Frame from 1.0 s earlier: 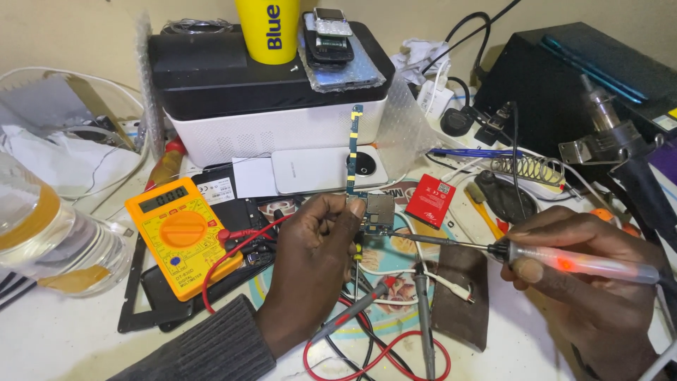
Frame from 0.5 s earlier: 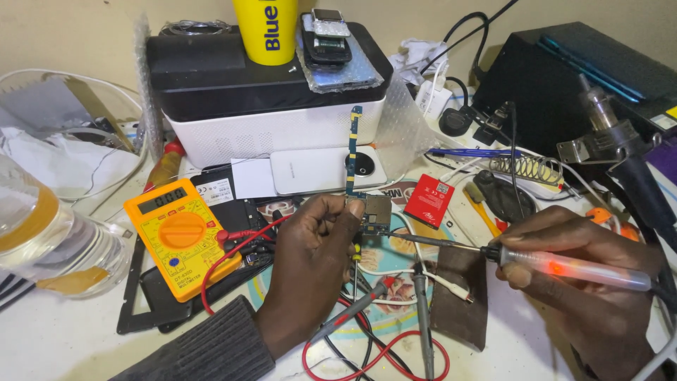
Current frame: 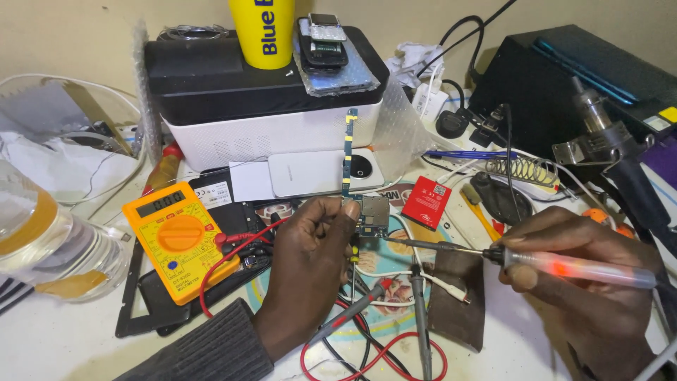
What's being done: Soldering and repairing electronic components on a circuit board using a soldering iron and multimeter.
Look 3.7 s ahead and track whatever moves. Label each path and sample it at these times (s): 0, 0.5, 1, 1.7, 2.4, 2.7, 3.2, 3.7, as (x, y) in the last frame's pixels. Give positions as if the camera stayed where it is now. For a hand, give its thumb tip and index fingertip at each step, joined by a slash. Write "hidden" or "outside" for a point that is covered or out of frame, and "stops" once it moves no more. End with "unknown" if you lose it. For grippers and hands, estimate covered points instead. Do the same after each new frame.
soldering iron with clear glowing handle: (535, 262) (529, 261) (529, 261) (528, 261) (535, 258) (532, 258) (528, 259) (519, 264)
right hand: (513, 275)/(519, 247) (505, 272)/(516, 245) (505, 271)/(515, 249) (504, 271)/(512, 244) (511, 264)/(516, 242) (512, 267)/(516, 241) (507, 267)/(513, 242) (496, 277)/(506, 251)

